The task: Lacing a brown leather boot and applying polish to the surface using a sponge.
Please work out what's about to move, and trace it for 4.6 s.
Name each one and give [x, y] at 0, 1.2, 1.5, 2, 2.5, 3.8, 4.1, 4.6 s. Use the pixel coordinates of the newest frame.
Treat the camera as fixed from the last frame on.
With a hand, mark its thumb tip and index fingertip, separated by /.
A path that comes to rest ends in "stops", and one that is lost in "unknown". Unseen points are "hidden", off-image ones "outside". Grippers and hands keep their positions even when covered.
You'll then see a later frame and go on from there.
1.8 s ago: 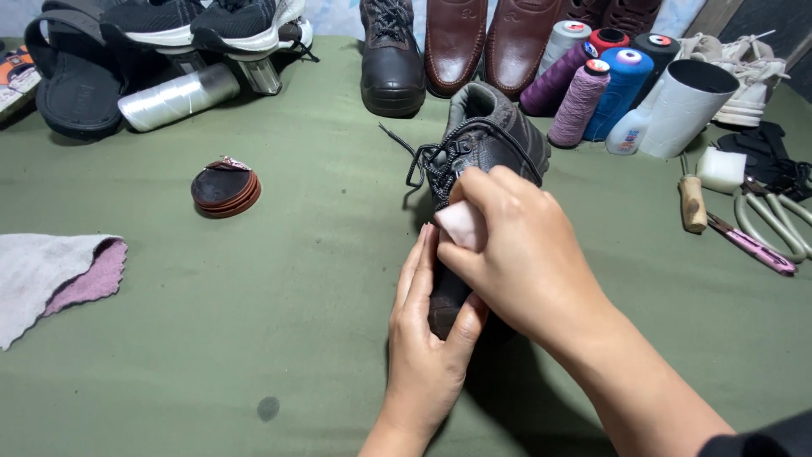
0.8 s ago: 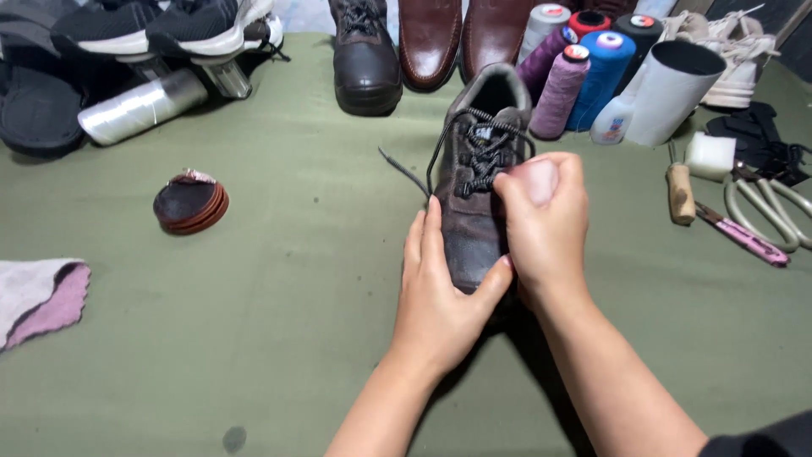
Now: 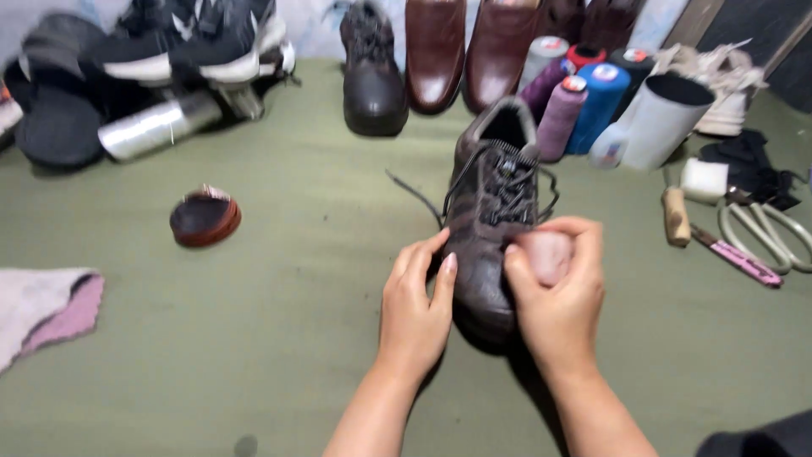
dark brown leather lace-up boot: [495, 218] [493, 218] [492, 220] [495, 216] [494, 213] [484, 203] [462, 228] [456, 238]
polish-stained pinkish sponge: [543, 255] [554, 288] [580, 283] [566, 275] [564, 272] [549, 251] [516, 263] [519, 274]
left hand: [447, 257]/[446, 230] [452, 257]/[448, 239] [456, 259]/[449, 232] [464, 263]/[460, 234] [453, 256]/[442, 222] [469, 204]/[430, 185] [463, 193]/[431, 176] [459, 265]/[407, 217]
right hand: [510, 252]/[541, 232] [522, 273]/[541, 281] [545, 264]/[563, 274] [535, 259]/[556, 266] [525, 252]/[568, 252] [489, 261]/[543, 254] [476, 255]/[486, 261] [477, 269]/[494, 272]

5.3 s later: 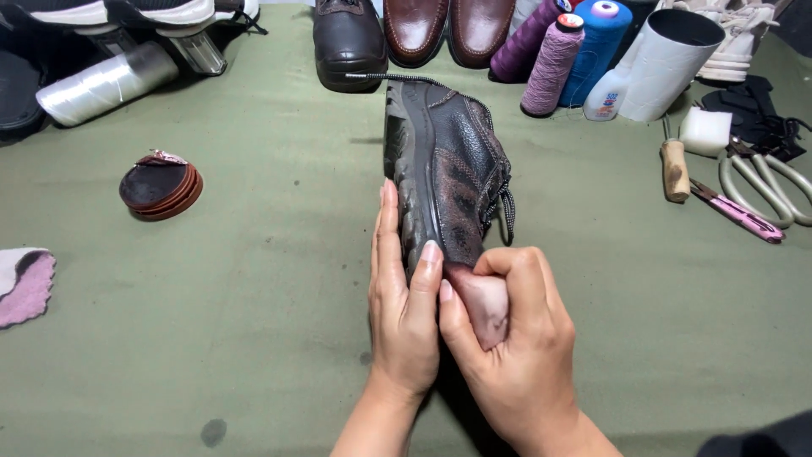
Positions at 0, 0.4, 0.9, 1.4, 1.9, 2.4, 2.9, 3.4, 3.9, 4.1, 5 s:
dark brown leather lace-up boot: [449, 203] [434, 204] [426, 205] [426, 209] [437, 215] [449, 210] [455, 216] [456, 216] [451, 216] [446, 210] [427, 212]
polish-stained pinkish sponge: [480, 302] [466, 194] [444, 88] [443, 104] [453, 176] [466, 248] [483, 299] [496, 310] [499, 301] [487, 267] [437, 95]
left hand: [425, 254]/[390, 192] [416, 251]/[388, 192] [419, 251]/[387, 192] [418, 253]/[388, 193] [414, 256]/[391, 197] [408, 255]/[383, 196] [414, 255]/[393, 197] [413, 254]/[393, 196] [409, 251]/[388, 194] [409, 250]/[387, 194] [418, 250]/[389, 194]
right hand: [449, 287]/[478, 278] [438, 191]/[464, 190] [428, 96]/[451, 90] [437, 114]/[453, 111] [438, 177]/[468, 185] [443, 238]/[464, 246] [458, 279]/[481, 278] [471, 296]/[491, 291] [472, 285]/[491, 279] [457, 250]/[477, 251] [412, 104]/[438, 84]

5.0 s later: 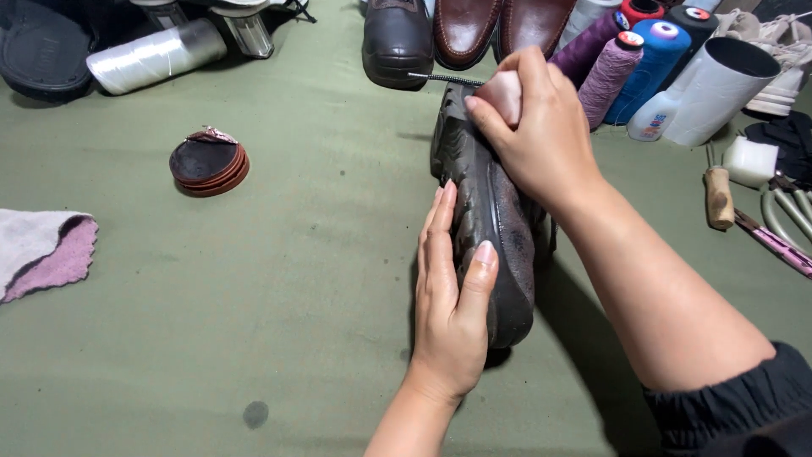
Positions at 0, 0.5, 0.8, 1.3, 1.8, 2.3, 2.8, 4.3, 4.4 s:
polish-stained pinkish sponge: [500, 96] [520, 125] [539, 161] [544, 197] [543, 208] [526, 251] [515, 299] [497, 97] [497, 101]
right hand: [474, 104]/[503, 86] [497, 125]/[527, 133] [513, 157]/[542, 171] [519, 189]/[550, 214] [516, 200]/[551, 228] [502, 244]/[530, 258] [485, 279]/[516, 289] [486, 105]/[501, 99] [487, 109]/[501, 106]

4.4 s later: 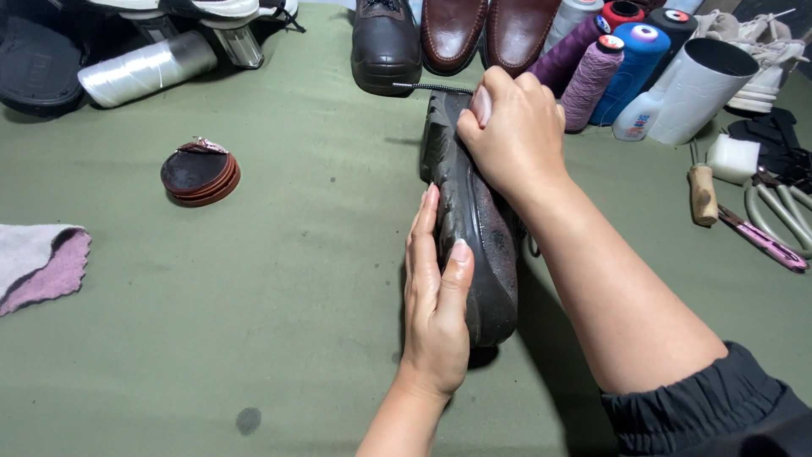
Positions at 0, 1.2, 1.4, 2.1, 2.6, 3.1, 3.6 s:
polish-stained pinkish sponge: [482, 105] [515, 256] [512, 264] [508, 282] [502, 304] [575, 236] [543, 226]
right hand: [472, 114]/[486, 110] [483, 242]/[498, 240] [485, 251]/[497, 246] [481, 268]/[496, 264] [474, 292]/[488, 286] [552, 206]/[569, 201] [531, 218]/[563, 196]

